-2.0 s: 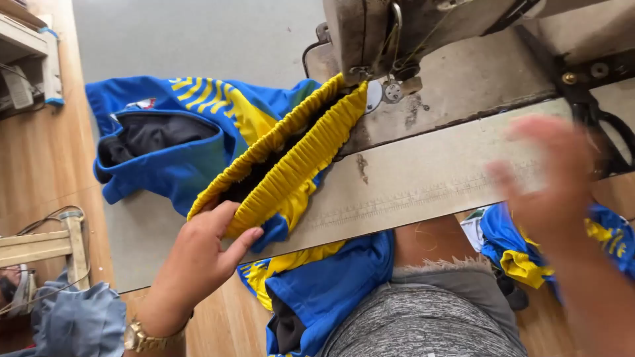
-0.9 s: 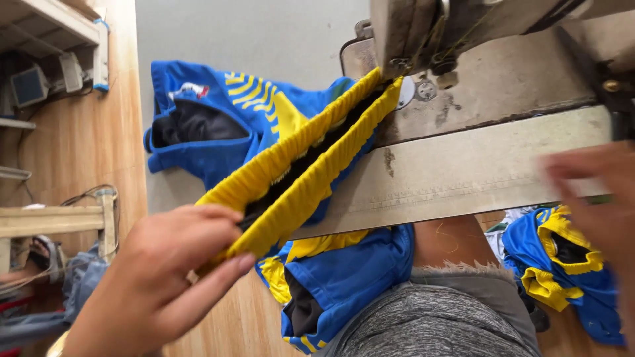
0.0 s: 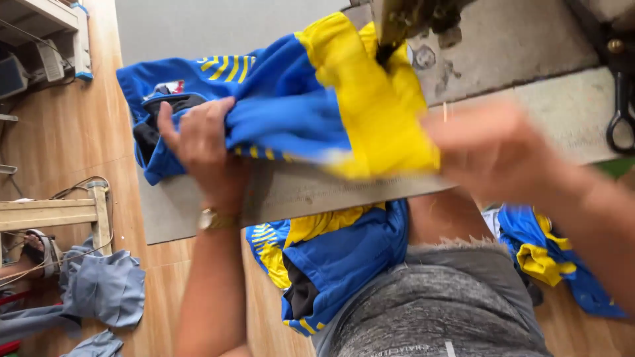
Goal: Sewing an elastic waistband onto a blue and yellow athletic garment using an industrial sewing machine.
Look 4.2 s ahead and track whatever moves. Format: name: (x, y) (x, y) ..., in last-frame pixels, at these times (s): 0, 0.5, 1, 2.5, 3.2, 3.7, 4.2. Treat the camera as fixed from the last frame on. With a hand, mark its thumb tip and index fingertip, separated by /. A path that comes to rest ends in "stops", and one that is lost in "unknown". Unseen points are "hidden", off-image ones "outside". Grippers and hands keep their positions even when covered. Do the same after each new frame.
blue and yellow athletic shorts: (293, 109) (293, 122) (297, 123) (287, 110) (283, 113) (285, 115) (285, 109)
left hand: (241, 126)/(243, 115) (408, 129)/(395, 122) (389, 39)/(387, 22) (378, 6)/(362, 25) (380, 6)/(359, 19) (381, 2)/(357, 21) outside/(355, 18)
right hand: (421, 160)/(415, 157) (431, 195)/(413, 186) (436, 187)/(415, 178) (432, 205)/(426, 185) (438, 184)/(427, 175) (429, 178)/(419, 170) (427, 174)/(412, 162)

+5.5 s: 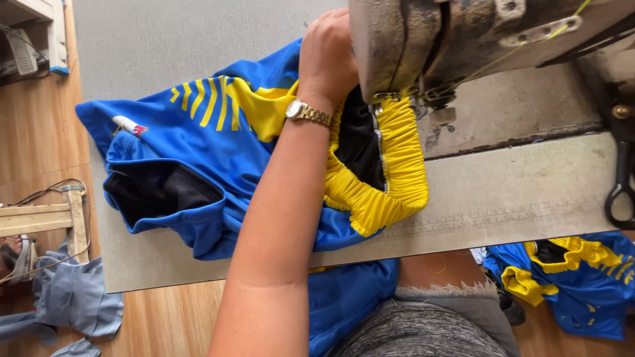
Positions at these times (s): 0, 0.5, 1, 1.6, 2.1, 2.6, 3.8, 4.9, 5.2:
blue and yellow athletic shorts: (253, 154) (258, 154) (248, 173) (268, 172) (261, 176) (250, 163) (264, 158) (232, 168) (245, 164)
left hand: (372, 33)/(359, 46) (369, 32)/(358, 50) (371, 68)/(364, 57) (137, 213)/(142, 172) (285, 122)/(265, 63) (372, 65)/(372, 59) (370, 13)/(372, 29) (360, 71)/(380, 36) (368, 71)/(370, 61)

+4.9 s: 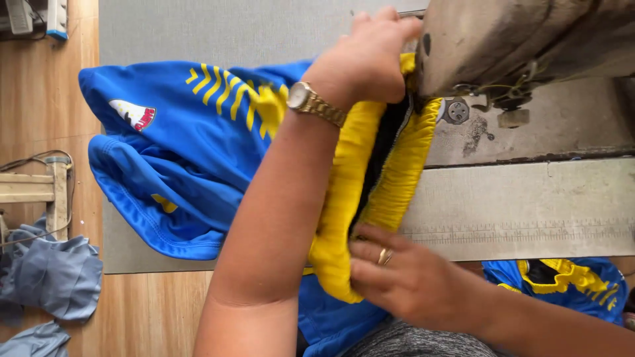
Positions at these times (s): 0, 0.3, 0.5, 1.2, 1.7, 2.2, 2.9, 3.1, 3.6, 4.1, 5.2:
blue and yellow athletic shorts: (253, 164) (264, 160) (272, 164) (283, 168) (276, 146) (266, 134) (268, 209) (291, 191) (283, 176) (293, 183) (288, 160)
left hand: (393, 77)/(417, 45) (398, 79)/(401, 69) (395, 74)/(403, 59) (402, 58)/(406, 59) (405, 30)/(409, 16) (399, 16)/(387, 7) (64, 180)/(81, 152) (126, 174)/(129, 157) (415, 330)/(392, 326) (279, 188)/(282, 165) (163, 130)/(101, 92)
right hand: (360, 275)/(352, 271) (413, 212)/(392, 191) (425, 263)/(408, 252) (438, 317)/(429, 294) (437, 257)/(431, 241) (436, 209)/(427, 190) (358, 346)/(341, 330) (404, 324)/(371, 309) (406, 253)/(391, 214) (453, 296)/(435, 272) (476, 251)/(437, 239)

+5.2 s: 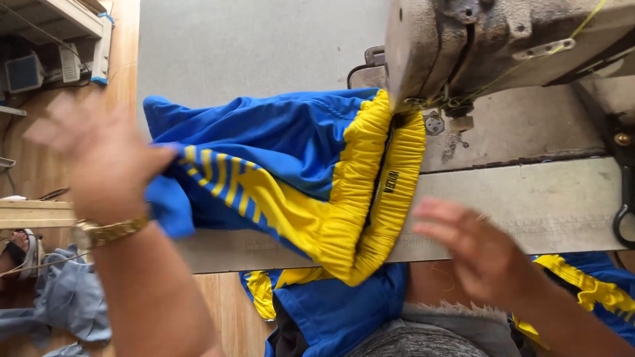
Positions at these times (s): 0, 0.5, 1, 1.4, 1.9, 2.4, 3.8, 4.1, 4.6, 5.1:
blue and yellow athletic shorts: (288, 174) (270, 174) (295, 191) (297, 191) (295, 186) (289, 152) (283, 191) (274, 194) (262, 187) (265, 177)
left hand: (180, 149)/(133, 121) (388, 97)/(378, 96) (379, 71)/(373, 82) (373, 69)/(371, 84) (377, 69)/(370, 79) (383, 32)/(374, 33) (162, 157)/(169, 134) (385, 231)/(363, 164) (323, 98)/(330, 94) (387, 95)/(384, 95)
right hand: (449, 244)/(409, 230) (401, 207)/(381, 199) (436, 307)/(418, 295) (431, 303)/(417, 294) (432, 292)/(422, 281) (429, 231)/(415, 222) (382, 320)/(369, 301) (390, 320)/(382, 309) (415, 225)/(386, 198) (410, 215)/(388, 198)

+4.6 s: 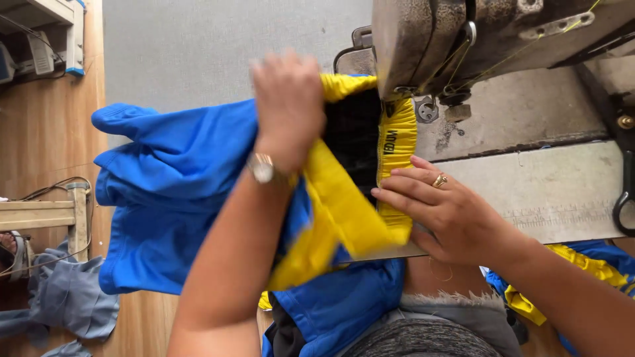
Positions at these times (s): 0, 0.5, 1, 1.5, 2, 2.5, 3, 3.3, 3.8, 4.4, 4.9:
blue and yellow athletic shorts: (248, 183) (251, 173) (259, 177) (267, 181) (268, 175) (261, 161) (245, 144) (251, 181) (259, 176) (262, 172) (265, 158)
left hand: (310, 85)/(317, 80) (379, 80)/(376, 81) (378, 56)/(372, 72) (381, 47)/(374, 69) (375, 41)/(370, 61) (371, 26)/(366, 42) (370, 17)/(362, 25) (341, 112)/(348, 107) (378, 75)/(370, 76) (375, 60)/(368, 73) (374, 35)/(378, 39)
right hand: (410, 219)/(379, 192) (405, 209)/(381, 192) (389, 277)/(381, 265) (403, 281)/(415, 279) (398, 258)/(432, 260) (395, 234)/(426, 236) (389, 200)/(382, 173) (342, 255)/(344, 266) (397, 251)/(383, 235) (410, 310)/(399, 294) (403, 276)/(396, 252)

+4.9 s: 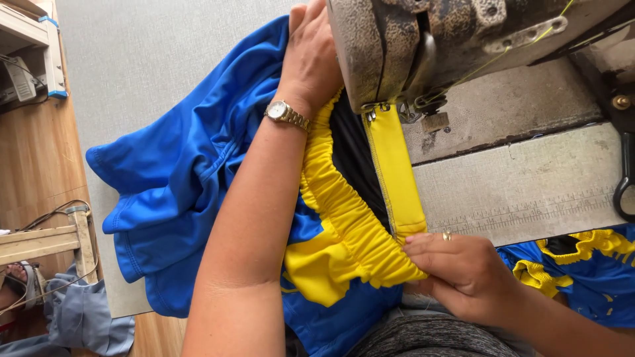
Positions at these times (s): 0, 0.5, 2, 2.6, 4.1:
blue and yellow athletic shorts: (248, 178) (236, 160) (247, 189) (245, 181) (258, 171)
left hand: (350, 30)/(354, 35) outside (21, 201)/outside (311, 143)/(298, 115) (345, 45)/(350, 50)
right hand: (406, 287)/(397, 263) (395, 206)/(388, 204) (390, 312)/(375, 268) (401, 197)/(368, 194) (416, 287)/(421, 270)

